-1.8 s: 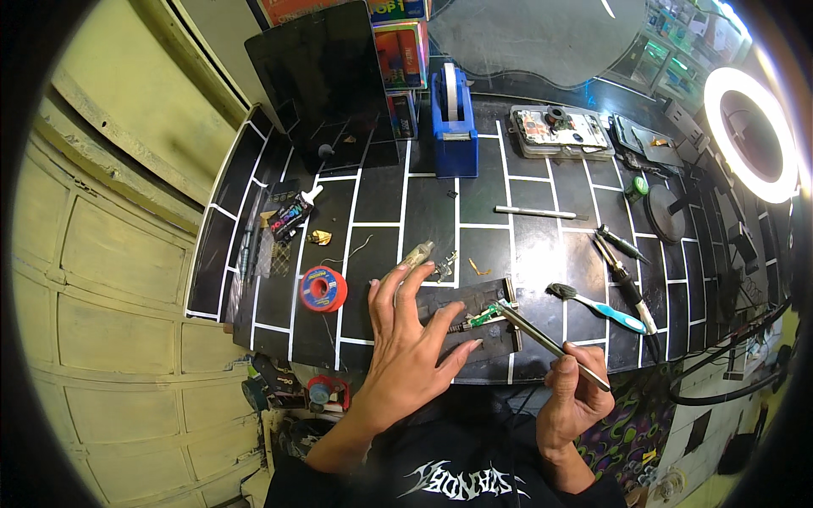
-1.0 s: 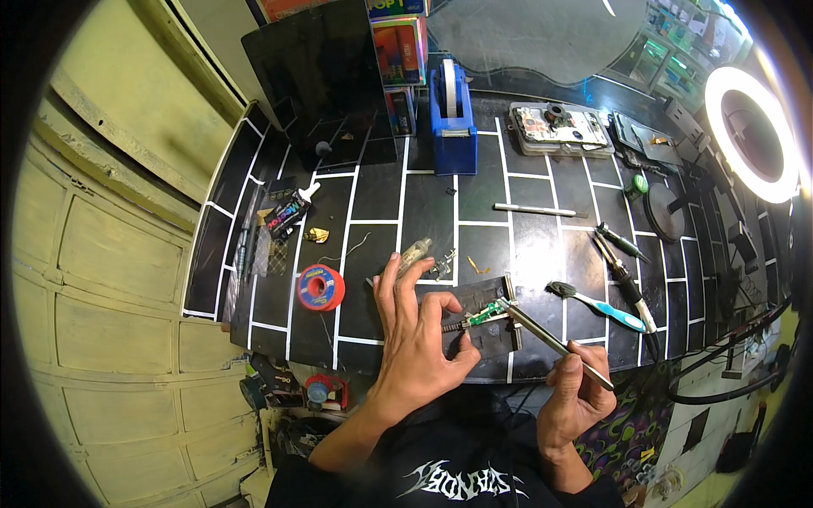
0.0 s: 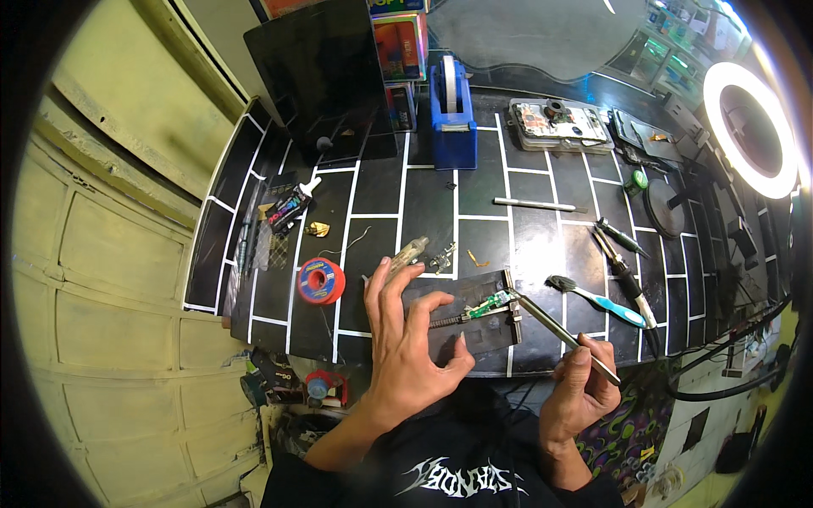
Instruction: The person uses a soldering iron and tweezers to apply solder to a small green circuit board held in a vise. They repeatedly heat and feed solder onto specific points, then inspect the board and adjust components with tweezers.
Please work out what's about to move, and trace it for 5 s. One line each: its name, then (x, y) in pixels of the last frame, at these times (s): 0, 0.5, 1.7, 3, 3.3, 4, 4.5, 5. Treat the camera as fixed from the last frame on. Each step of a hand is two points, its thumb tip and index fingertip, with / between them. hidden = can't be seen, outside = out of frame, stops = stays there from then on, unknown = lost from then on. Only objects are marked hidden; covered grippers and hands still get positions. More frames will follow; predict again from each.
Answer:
small green circuit board: (489, 305) (489, 305) (487, 303) (486, 305) (486, 304) (482, 298) (483, 288) (483, 288)
metal tweezers: (565, 338) (551, 342) hidden (551, 328) (553, 326) (548, 342) (537, 337) (631, 341)
yellowish flux syringe: (404, 257) (404, 257) (404, 257) (409, 253) (421, 246) stops
left hand: (451, 341)/(445, 302) (398, 341)/(403, 329) (461, 325)/(454, 312) (460, 327)/(456, 286) (459, 324)/(457, 283) (455, 320)/(441, 273) (456, 322)/(441, 277) (460, 348)/(447, 314)

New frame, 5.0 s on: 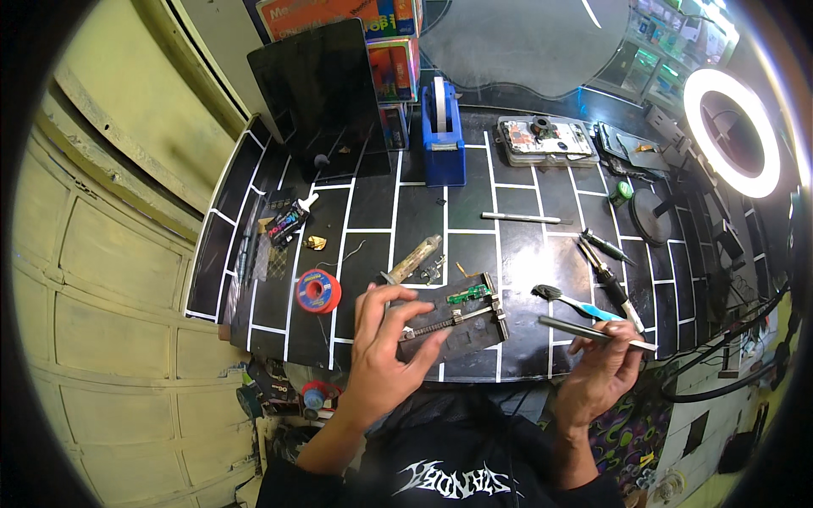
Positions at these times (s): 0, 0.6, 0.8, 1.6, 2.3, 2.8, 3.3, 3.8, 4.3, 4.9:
small green circuit board: (469, 295) (469, 295) (469, 295) (451, 355) (468, 386) (471, 370) (466, 370) (472, 372) stops
metal tweezers: (594, 334) (522, 303) stops
dark metal circuit board vise: (453, 319) (440, 330) stops
left hand: (437, 342)/(424, 311) (400, 387)/(385, 351) (395, 390)/(380, 356) (407, 409)/(394, 394) (429, 451)/(424, 435) (428, 427)/(424, 391) (414, 404)/(413, 377) (433, 422)/(424, 407) (439, 418)/(431, 402) (450, 419)/(438, 403)
right hand: (614, 332)/(603, 324) (514, 287)/(536, 267) (508, 294)/(524, 276) (439, 402)/(440, 384) (466, 453)/(475, 438) (488, 420)/(496, 412) (481, 415)/(479, 403) (474, 417)/(475, 398) (482, 413)/(493, 394) (479, 402)/(494, 385)

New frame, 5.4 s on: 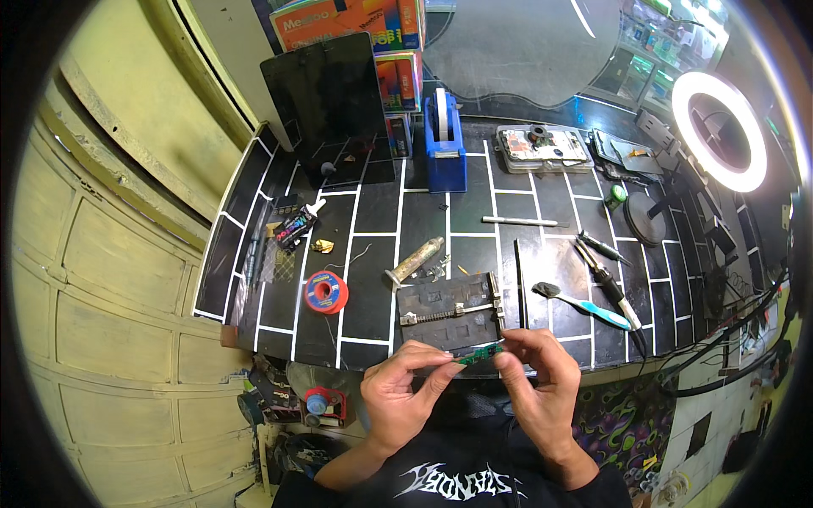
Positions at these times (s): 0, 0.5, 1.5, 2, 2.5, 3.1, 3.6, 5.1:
small green circuit board: (479, 354) (519, 334) (496, 339) (489, 329) (479, 312) (476, 309) (480, 305) (484, 305)
dark metal circuit board vise: (450, 311) (448, 315) (401, 322) (399, 316) stops
teal and white toothbrush: (582, 305) (582, 305) (582, 305) (583, 310) (526, 325) (522, 306) (523, 320) (526, 318)
left hand: (460, 370)/(449, 356) (429, 365)/(413, 312) (475, 394)/(474, 371) (508, 401)/(493, 361) (496, 384)/(480, 341) (494, 377)/(476, 334) (499, 365)/(479, 322) (502, 370)/(482, 325)
right hand: (495, 354)/(502, 341) (533, 320)/(532, 309) (513, 317)/(513, 307) (584, 315)/(588, 303) (534, 335)/(515, 316) (541, 327)/(512, 300) (534, 331)/(511, 308) (538, 333)/(514, 310)

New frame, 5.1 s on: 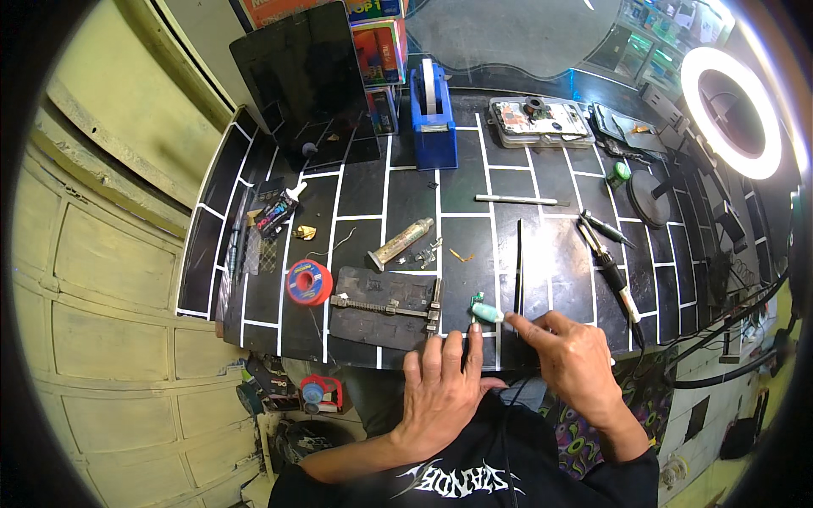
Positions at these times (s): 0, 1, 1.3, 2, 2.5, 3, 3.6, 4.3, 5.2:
teal and white toothbrush: (527, 325) (558, 324) (530, 344) (530, 329) (535, 330) (526, 353) (527, 338) (525, 346) (533, 353)
left hand: (497, 382)/(474, 333) (493, 401)/(473, 353) (493, 397)/(480, 354) (496, 390)/(478, 350) (496, 396)/(479, 356) (490, 398)/(474, 358) (489, 397)/(475, 356) (490, 405)/(476, 364) (498, 415)/(483, 374)
right hand: (541, 344)/(513, 317) (567, 346)/(543, 317) (547, 358)/(518, 332) (545, 352)/(515, 324) (549, 358)/(518, 335) (545, 367)/(514, 341) (545, 360)/(512, 336) (543, 367)/(512, 341) (552, 379)/(521, 357)

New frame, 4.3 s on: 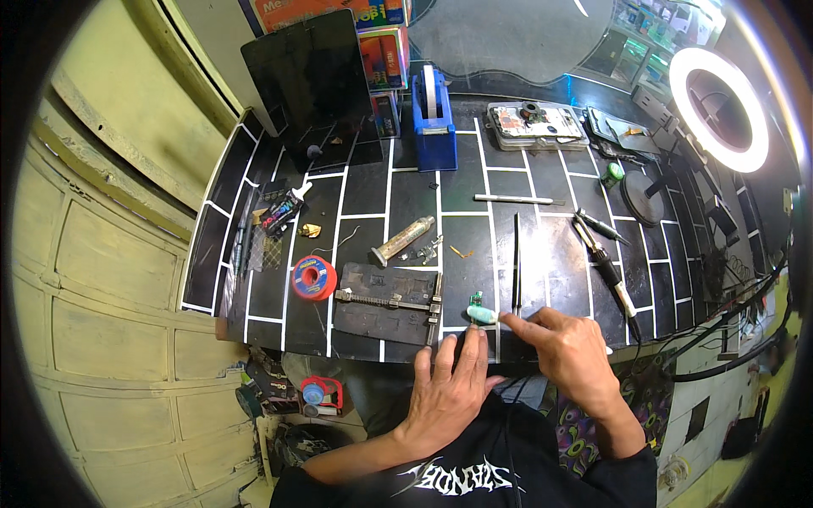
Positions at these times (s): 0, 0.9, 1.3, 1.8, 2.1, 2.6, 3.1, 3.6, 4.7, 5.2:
small green circuit board: (474, 307) (475, 307) (474, 308) (488, 315) stops
metal tweezers: (517, 268) (517, 268) (517, 268) (517, 268) (517, 268) (517, 268) (517, 268) (519, 264) (550, 250) (550, 250)
teal and white toothbrush: (523, 325) (528, 327) (551, 275) (576, 257) stops
soldering iron: (608, 269) (608, 269) (608, 269) (612, 274) (627, 270) (581, 345) (583, 323) (668, 304) (631, 270) (618, 276)
left hand: (492, 380)/(478, 337) (500, 389)/(484, 346) (514, 404)/(500, 362) (519, 421)/(504, 382) (535, 440)/(527, 410) (601, 446)/(609, 431) (623, 424)/(622, 422) (583, 369)/(579, 351) (351, 271)/(330, 255) (347, 262)/(335, 270)
right hand: (541, 336)/(510, 311) (550, 348)/(519, 326) (578, 298)/(582, 286) (646, 315)/(657, 302) (658, 325)/(663, 315) (607, 436)/(620, 427) (606, 477)/(615, 440) (698, 406)/(698, 363) (686, 364)/(676, 318) (671, 353)/(657, 309)

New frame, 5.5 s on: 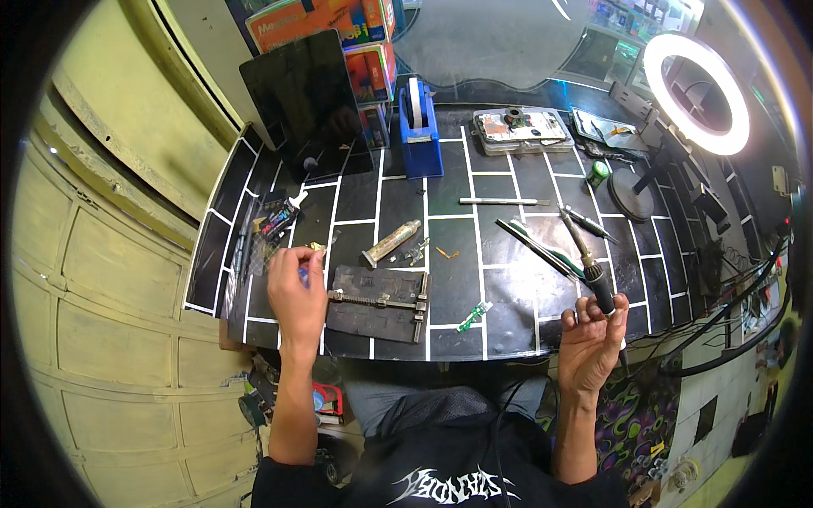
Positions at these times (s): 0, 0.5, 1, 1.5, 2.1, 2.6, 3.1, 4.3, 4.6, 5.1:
soldering iron: (597, 282) (560, 292) (547, 275) (545, 283) (543, 285) stops
red solder wire spool: (305, 276) (349, 294) (396, 312) (443, 327) stops
left hand: (317, 252)/(309, 258) (434, 315)/(432, 301) (469, 296)/(465, 278) (464, 290)/(469, 269) stops
right hand: (623, 317)/(613, 290) (573, 305)/(578, 293) (549, 284)/(555, 273) (555, 268)/(556, 283) (551, 272)/(556, 287) stops

